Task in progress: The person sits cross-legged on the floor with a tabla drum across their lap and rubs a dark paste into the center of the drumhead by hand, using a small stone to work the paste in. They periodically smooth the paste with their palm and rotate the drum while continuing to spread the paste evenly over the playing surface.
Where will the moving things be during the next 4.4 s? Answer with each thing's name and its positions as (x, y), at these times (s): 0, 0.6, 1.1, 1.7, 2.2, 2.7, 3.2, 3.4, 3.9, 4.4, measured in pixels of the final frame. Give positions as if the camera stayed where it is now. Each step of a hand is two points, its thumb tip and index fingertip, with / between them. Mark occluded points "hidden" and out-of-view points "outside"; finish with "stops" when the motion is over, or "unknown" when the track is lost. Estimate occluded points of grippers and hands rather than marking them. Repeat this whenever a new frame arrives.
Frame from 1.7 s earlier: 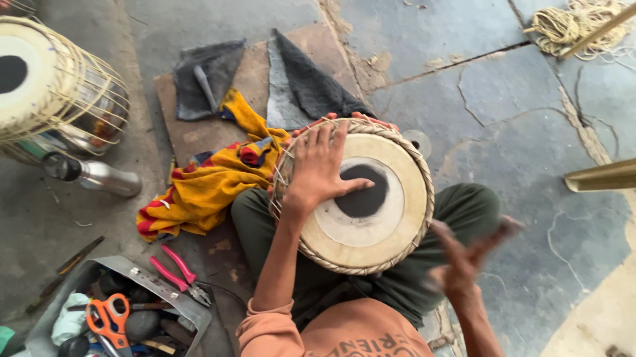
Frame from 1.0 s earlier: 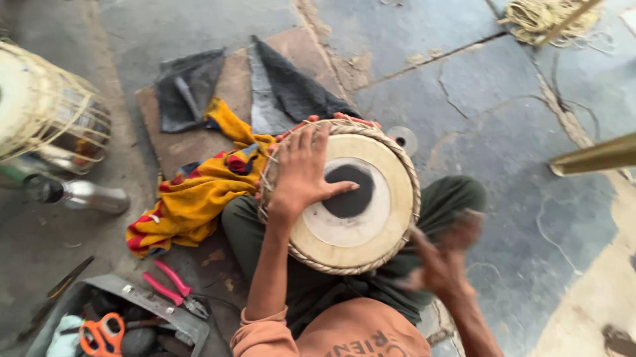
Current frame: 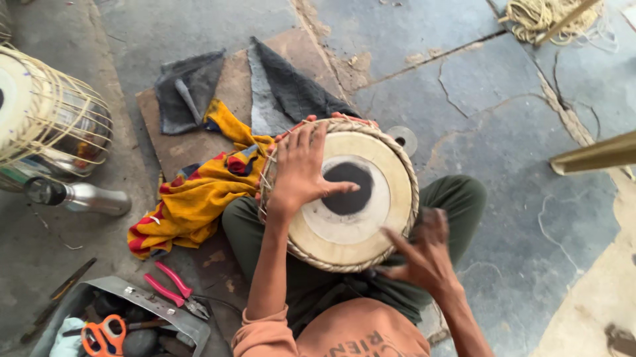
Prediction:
right hand: (384, 270)/(398, 231) (391, 262)/(399, 228) (393, 270)/(408, 221) (366, 227)/(380, 182) (388, 248)/(416, 205) (371, 230)/(394, 184) (381, 232)/(400, 193) (395, 238)/(423, 196) (366, 229)/(376, 189) (386, 234)/(412, 184)

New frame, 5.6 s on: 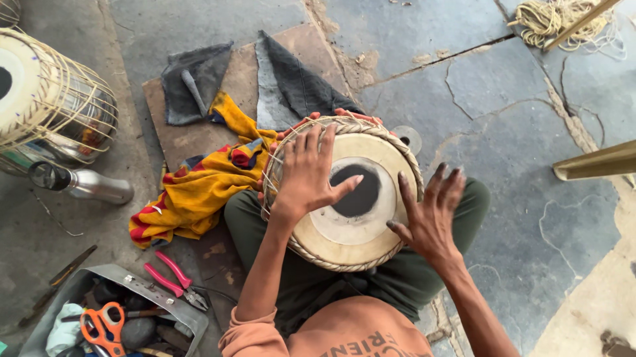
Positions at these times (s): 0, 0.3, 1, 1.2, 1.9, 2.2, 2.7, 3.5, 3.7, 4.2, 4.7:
tabla drum with braided rim: (344, 193) (343, 193) (343, 192) (342, 193) (342, 193) (342, 193) (342, 192) (350, 182) stops
left hand: (358, 184)/(330, 122) (356, 178)/(330, 121) (354, 182)/(329, 122) (355, 182)/(329, 122) (355, 185)/(329, 122) (355, 181)/(329, 122) (360, 183)/(330, 120) (418, 231)/(439, 174) (414, 237)/(441, 188) (404, 235)/(431, 183) (400, 233)/(430, 184)
right hand: (388, 223)/(409, 180) (371, 231)/(378, 189) (387, 230)/(411, 182) (371, 235)/(381, 189) (384, 232)/(411, 184) (376, 235)/(389, 190) (392, 230)/(416, 188) (378, 253)/(393, 238) (375, 249)/(387, 235) (360, 285)/(366, 268) (363, 294)/(360, 257)

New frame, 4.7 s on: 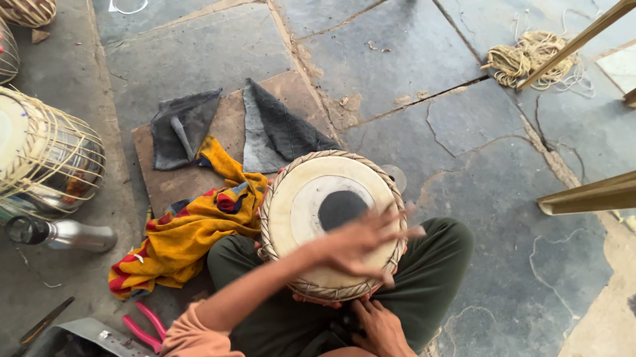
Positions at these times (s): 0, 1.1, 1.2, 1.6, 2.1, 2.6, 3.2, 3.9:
smooth black stone: hidden (383, 290) (376, 284) (372, 275) (359, 194) (328, 224) (344, 176) (358, 150)
left hand: (386, 277)/(413, 226) (394, 310)/(378, 271) (387, 302)/(369, 268) (376, 294)/(358, 267) (349, 288)/(319, 259) (362, 284)/(296, 245) (365, 280)/(302, 243) (367, 282)/(303, 243)
right hand: (356, 339)/(352, 298) (406, 267)/(391, 264) (397, 259)/(390, 258) (393, 234)/(384, 234) (351, 198)/(350, 190) (335, 203)/(334, 188) (332, 193)/(331, 177) (332, 228)/(330, 217)

